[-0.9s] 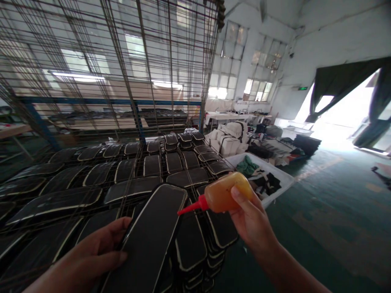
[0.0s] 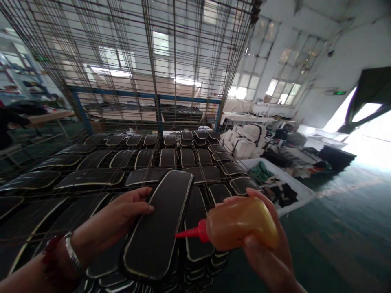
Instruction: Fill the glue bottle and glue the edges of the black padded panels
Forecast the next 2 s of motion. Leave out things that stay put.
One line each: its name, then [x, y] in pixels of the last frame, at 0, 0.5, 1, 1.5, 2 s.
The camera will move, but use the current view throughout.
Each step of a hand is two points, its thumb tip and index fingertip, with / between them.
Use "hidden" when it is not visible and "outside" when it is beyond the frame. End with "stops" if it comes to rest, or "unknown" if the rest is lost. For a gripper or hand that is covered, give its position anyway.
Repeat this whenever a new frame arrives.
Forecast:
amber glue bottle with red nozzle: [237, 225] [230, 235] [223, 178] [230, 183] [225, 189]
black padded panel with pale edging: [159, 224] [158, 206] [176, 223] [176, 219] [182, 202]
left hand: [161, 210]/[166, 192] [155, 198]/[157, 185] [176, 212]/[176, 195] [173, 209]/[174, 192] [178, 196]/[176, 184]
right hand: [249, 234]/[251, 193] [243, 249]/[243, 203] [229, 174]/[234, 166] [233, 190]/[244, 166] [233, 182]/[222, 179]

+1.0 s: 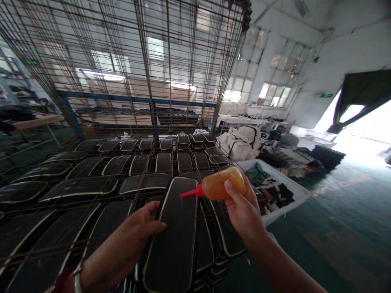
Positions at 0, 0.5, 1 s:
amber glue bottle with red nozzle: [221, 185] [228, 190] [223, 194]
black padded panel with pale edging: [173, 235] [174, 230] [180, 212]
left hand: [173, 224]/[173, 204] [170, 220]/[170, 200] [175, 206]/[173, 192]
right hand: [227, 180]/[232, 171] [232, 197]/[241, 172] [231, 187]/[220, 185]

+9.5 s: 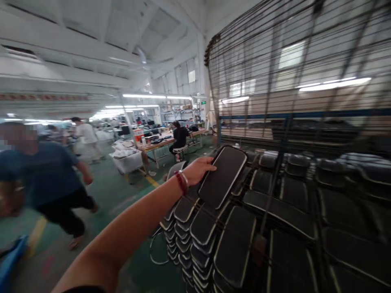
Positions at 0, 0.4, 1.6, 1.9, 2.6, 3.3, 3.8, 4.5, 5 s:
black padded panel with pale edging: [222, 177] [316, 273] hidden hidden [347, 272] [369, 287] [347, 263] [359, 261] [371, 267]
left hand: [221, 167]/[223, 165] [299, 252]/[319, 247] unknown

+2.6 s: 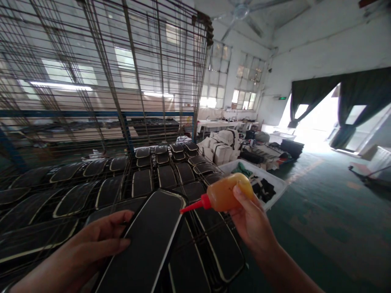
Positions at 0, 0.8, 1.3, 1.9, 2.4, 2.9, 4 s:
amber glue bottle with red nozzle: [227, 193] [227, 224] [231, 243] [247, 225] [248, 229] [241, 212] [210, 223]
black padded panel with pale edging: [145, 246] [144, 254] [144, 238] [158, 222] [160, 222] [155, 206] [181, 200]
left hand: [127, 242]/[137, 216] [152, 222]/[155, 209] [139, 213]/[141, 203] [130, 228]/[127, 225] [136, 229]/[133, 223] [139, 217]/[132, 213] [196, 225]/[190, 217]
right hand: [235, 187]/[234, 183] [237, 226]/[236, 192] [244, 253]/[239, 203] [261, 230]/[258, 199] [261, 234]/[258, 200] [253, 202]/[241, 195] [226, 212]/[212, 208]

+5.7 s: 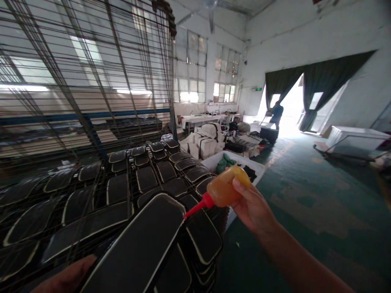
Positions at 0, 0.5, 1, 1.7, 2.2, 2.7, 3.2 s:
amber glue bottle with red nozzle: [225, 187] [222, 193] [212, 207] [204, 242] [203, 203] [198, 189] [198, 203]
black padded panel with pale edging: hidden hidden hidden [134, 241] [135, 240] [146, 237] [150, 235]
right hand: [234, 180]/[231, 173] [230, 185]/[228, 181] [220, 203]/[221, 188] [212, 253]/[219, 204] [206, 201]/[215, 179] [202, 183]/[202, 181] [202, 198]/[205, 177]

